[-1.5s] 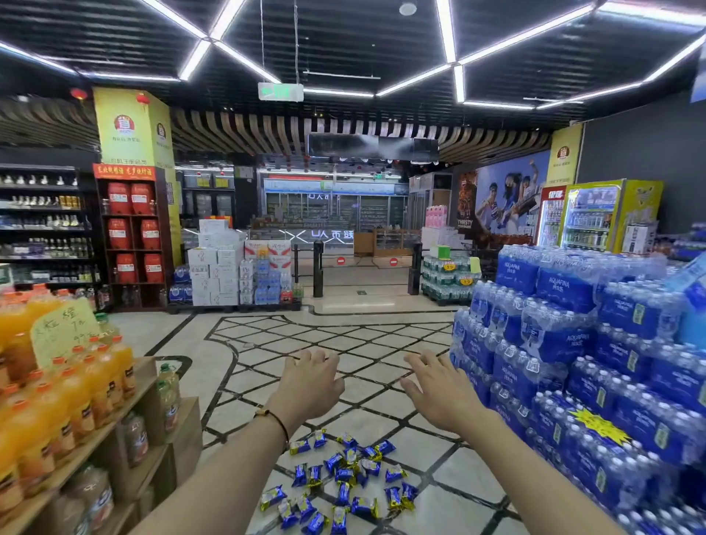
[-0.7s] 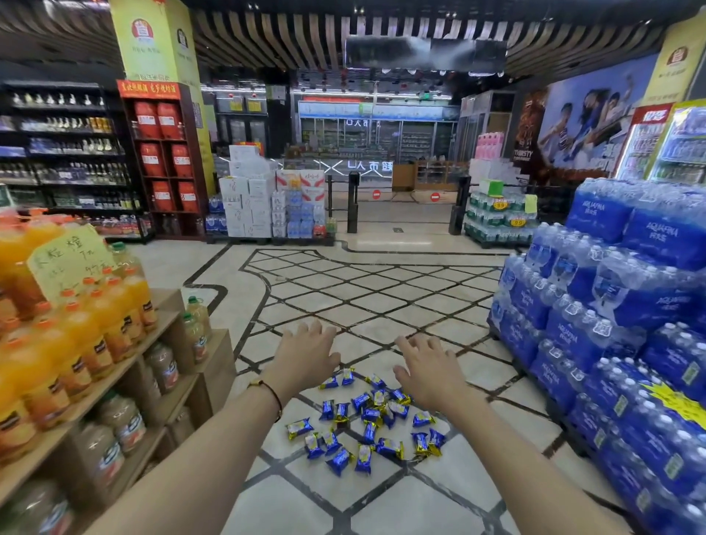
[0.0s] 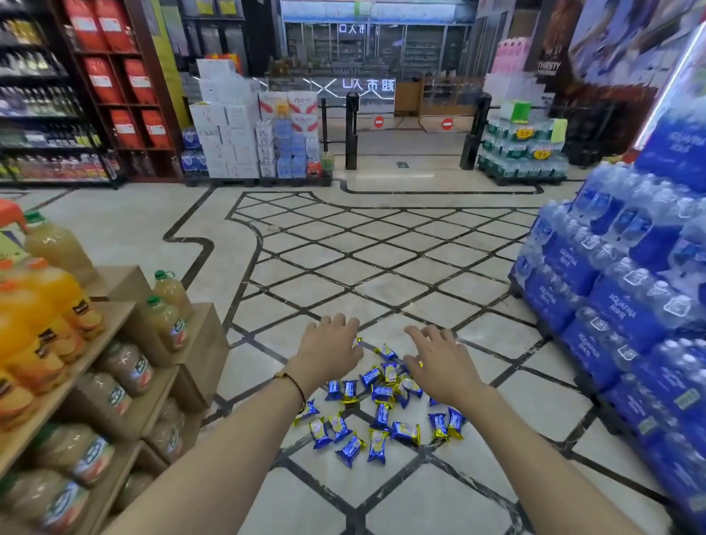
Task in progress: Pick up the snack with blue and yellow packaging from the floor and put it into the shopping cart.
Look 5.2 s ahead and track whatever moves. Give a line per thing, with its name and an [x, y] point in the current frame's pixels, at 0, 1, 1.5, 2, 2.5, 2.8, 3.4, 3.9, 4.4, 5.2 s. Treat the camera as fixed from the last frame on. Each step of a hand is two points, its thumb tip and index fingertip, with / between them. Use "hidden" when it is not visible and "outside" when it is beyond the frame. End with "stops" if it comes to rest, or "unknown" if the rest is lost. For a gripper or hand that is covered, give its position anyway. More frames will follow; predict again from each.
blue and yellow snack pack: [351, 449] [351, 449] [351, 449] [354, 443] [349, 427] [355, 358] [402, 189] [461, 119] [566, 137] hidden
blue and yellow snack pack: [377, 446] [377, 446] [377, 446] [374, 443] [376, 430] [387, 362] [448, 193] [531, 126] [652, 164] hidden
left hand: [360, 343]/[352, 327] [360, 385]/[358, 375] [355, 445]/[352, 433] [355, 453]/[355, 439] [352, 434]/[349, 421] [361, 365]/[358, 351] [412, 196]/[405, 176] [474, 123]/[466, 97] [585, 146]/[584, 114] unknown
right hand: [407, 353]/[409, 328] [388, 392]/[388, 385] [375, 445]/[378, 432] [367, 444]/[374, 428] [371, 433]/[375, 416] [381, 364]/[387, 350] [439, 194]/[451, 176] [518, 125]/[544, 99] [631, 162]/[692, 130] unknown

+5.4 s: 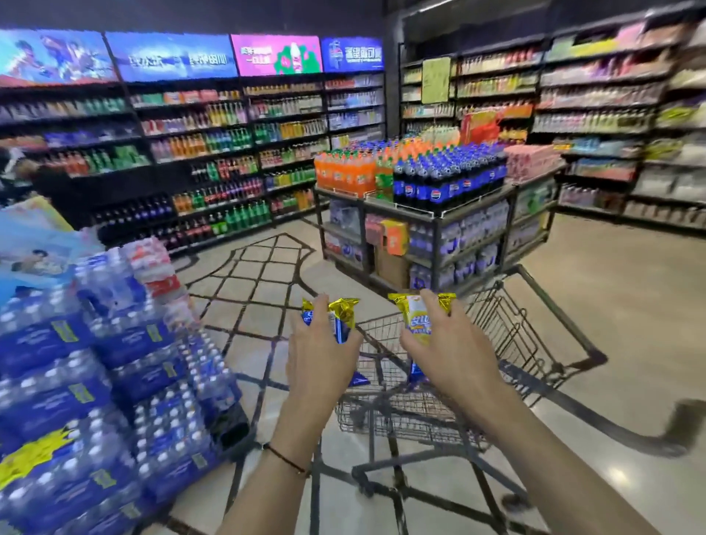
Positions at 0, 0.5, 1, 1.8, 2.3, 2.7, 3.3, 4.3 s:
blue and yellow snack pack: [335, 329] [381, 291] [401, 286] [415, 349] [420, 370] [425, 375] [425, 375] hidden
blue and yellow snack pack: [419, 324] [450, 295] [447, 289] [448, 341] [442, 370] [445, 372] [445, 372] hidden
left hand: [355, 327]/[329, 295] [392, 290]/[380, 273] [410, 284]/[401, 274] [421, 345]/[411, 337] [428, 367]/[415, 361] [424, 358]/[418, 356] [406, 303]/[398, 299] [248, 389]/[221, 401]
right hand: [405, 324]/[425, 286] [439, 292]/[458, 271] [437, 287]/[451, 273] [443, 338]/[450, 328] [437, 368]/[443, 357] [440, 357]/[443, 346] [428, 301]/[428, 297] [244, 349]/[232, 343]

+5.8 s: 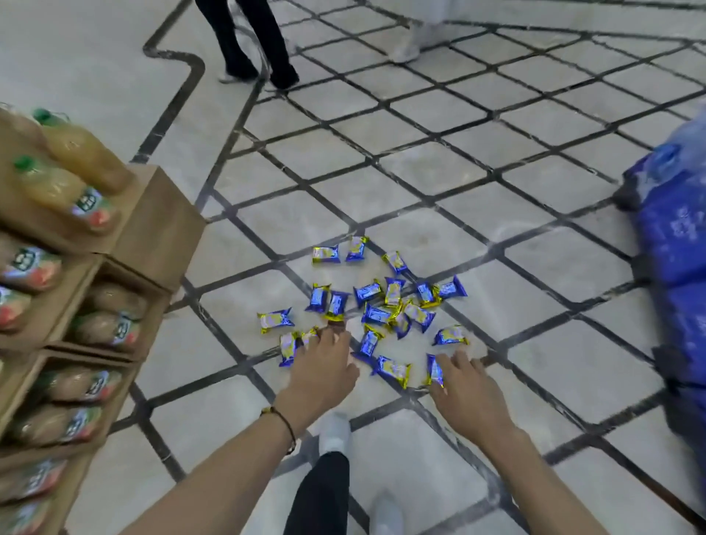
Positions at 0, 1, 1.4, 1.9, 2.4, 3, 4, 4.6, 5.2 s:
blue and yellow snack pack: [370, 343] [370, 343] [368, 339] [368, 315] [434, 193] outside hidden hidden hidden
blue and yellow snack pack: [392, 370] [392, 370] [391, 371] [418, 332] [528, 216] outside hidden hidden hidden
left hand: [354, 364]/[346, 341] [371, 353]/[369, 332] [369, 351]/[370, 329] [372, 325]/[369, 299] [444, 212]/[438, 164] outside unknown
right hand: [435, 381]/[441, 366] [394, 385]/[394, 363] [393, 381]/[397, 366] [410, 334]/[426, 330] [514, 213]/[554, 208] outside unknown

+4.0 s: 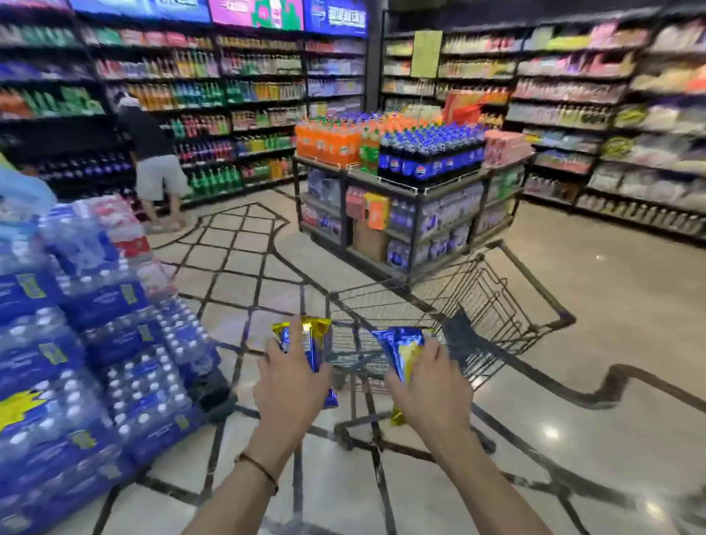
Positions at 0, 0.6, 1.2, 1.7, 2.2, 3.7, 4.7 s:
blue and yellow snack pack: [307, 351] [380, 276] [395, 265] [391, 305] [379, 333] [392, 271] hidden
blue and yellow snack pack: [406, 362] [427, 283] [428, 271] [420, 306] [406, 334] [413, 268] hidden
left hand: [328, 360]/[295, 314] [392, 282]/[373, 257] [405, 270]/[390, 254] [399, 306]/[386, 293] [387, 336]/[376, 322] [368, 251]/[360, 252] [221, 474]/[192, 500]
right hand: [386, 364]/[425, 344] [418, 282]/[443, 275] [420, 270]/[440, 265] [414, 303]/[430, 298] [400, 331]/[414, 326] [398, 249]/[396, 245] [236, 426]/[206, 415]

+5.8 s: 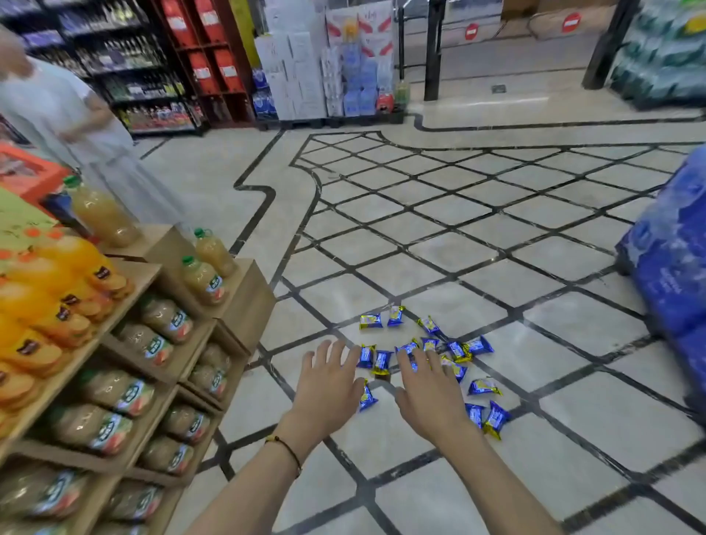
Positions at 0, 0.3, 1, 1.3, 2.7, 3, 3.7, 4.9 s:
blue and yellow snack pack: [348, 401] [348, 401] [348, 401] [348, 401] [325, 293] [314, 230] [394, 160] hidden
blue and yellow snack pack: [366, 397] [366, 397] [366, 397] [366, 397] [353, 287] [349, 220] [446, 169] hidden
left hand: [359, 392]/[352, 363] [331, 353]/[331, 332] [315, 354]/[316, 348] [335, 385]/[333, 380] [327, 290]/[319, 274] [315, 223]/[304, 203] [389, 156]/[385, 122] unknown
right hand: [400, 391]/[404, 357] [376, 362]/[379, 337] [350, 352]/[354, 340] [358, 381]/[360, 371] [342, 287]/[350, 269] [335, 217]/[345, 198] [420, 159]/[452, 131] unknown

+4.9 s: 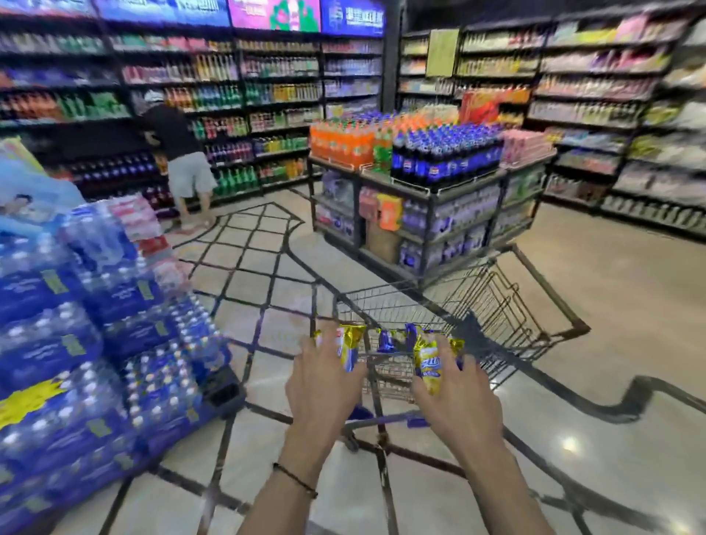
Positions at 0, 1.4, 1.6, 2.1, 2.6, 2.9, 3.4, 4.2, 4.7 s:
blue and yellow snack pack: [345, 359] [403, 297] [403, 310] [400, 341] [400, 341] [400, 342] [400, 342] hidden hidden
blue and yellow snack pack: [431, 366] [441, 297] [440, 309] [436, 340] [437, 337] [437, 339] [437, 339] hidden hidden
left hand: [361, 358]/[332, 319] [414, 282]/[403, 270] [416, 297]/[403, 284] [412, 328]/[401, 316] [408, 325]/[401, 318] [406, 302]/[400, 299] [396, 254]/[392, 250] [323, 292]/[310, 287] outside
right hand: [419, 371]/[445, 329] [436, 281]/[444, 272] [436, 294]/[443, 287] [430, 325]/[438, 318] [433, 321]/[438, 315] [434, 299]/[437, 294] [427, 254]/[429, 248] [344, 264]/[332, 256] [225, 454]/[198, 450]

